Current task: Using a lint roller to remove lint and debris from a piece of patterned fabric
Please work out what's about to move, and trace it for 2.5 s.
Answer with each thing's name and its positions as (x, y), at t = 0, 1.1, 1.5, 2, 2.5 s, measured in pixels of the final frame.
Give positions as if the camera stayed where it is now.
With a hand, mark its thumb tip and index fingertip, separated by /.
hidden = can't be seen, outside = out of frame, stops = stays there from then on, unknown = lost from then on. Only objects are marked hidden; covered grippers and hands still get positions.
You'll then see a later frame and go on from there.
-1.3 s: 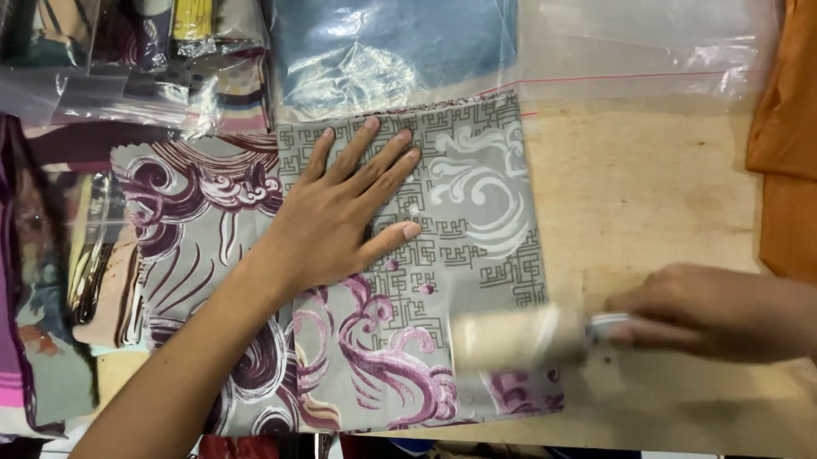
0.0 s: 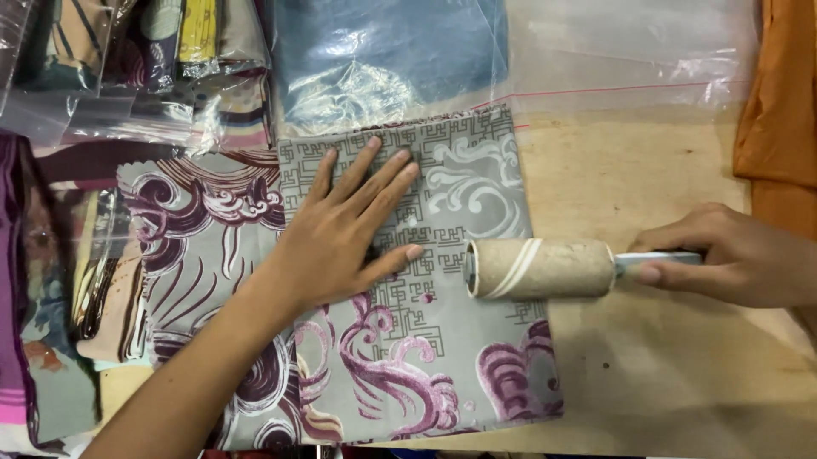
lint roller with white handle: (574, 268) (642, 116) stops
left hand: (422, 254)/(417, 166) (400, 227)/(395, 146) (298, 263)/(261, 268) (318, 375)/(276, 351) (212, 342)/(150, 341)
right hand: (642, 275)/(656, 289) (529, 333)/(531, 261) (466, 362)/(437, 318) (328, 227)/(275, 229) (329, 226)/(299, 218)

